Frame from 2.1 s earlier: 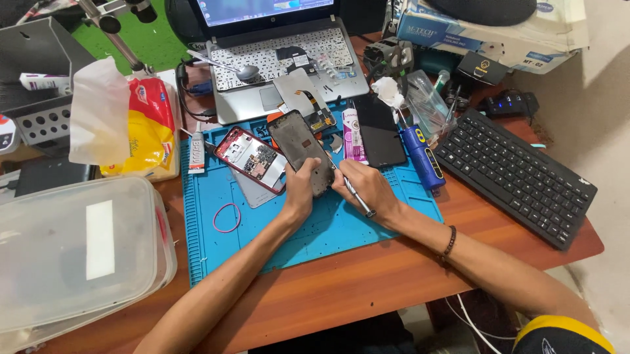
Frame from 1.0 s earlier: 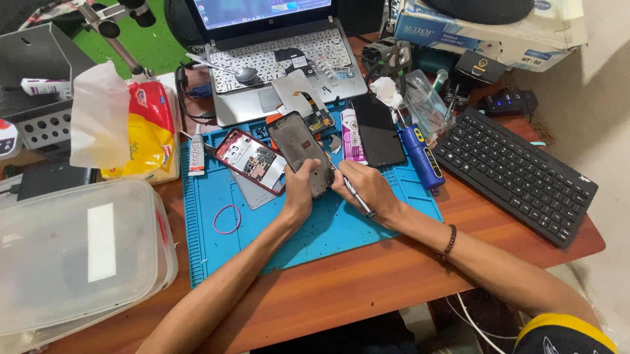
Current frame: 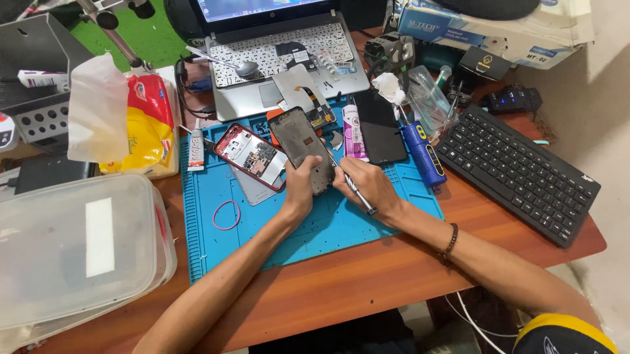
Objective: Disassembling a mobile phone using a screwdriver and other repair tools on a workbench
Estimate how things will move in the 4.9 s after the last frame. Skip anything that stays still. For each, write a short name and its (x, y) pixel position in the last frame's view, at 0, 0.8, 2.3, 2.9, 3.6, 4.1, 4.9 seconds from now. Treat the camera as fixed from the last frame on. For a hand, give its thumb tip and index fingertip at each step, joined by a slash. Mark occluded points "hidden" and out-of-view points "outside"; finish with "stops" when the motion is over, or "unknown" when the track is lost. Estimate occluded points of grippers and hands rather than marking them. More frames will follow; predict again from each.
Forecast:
left hand: (322, 147)/(314, 144) (315, 153)/(305, 151) (315, 149)/(317, 145) (313, 148)/(315, 143) (310, 154)/(312, 149) (313, 147)/(313, 146) (313, 147)/(311, 143)

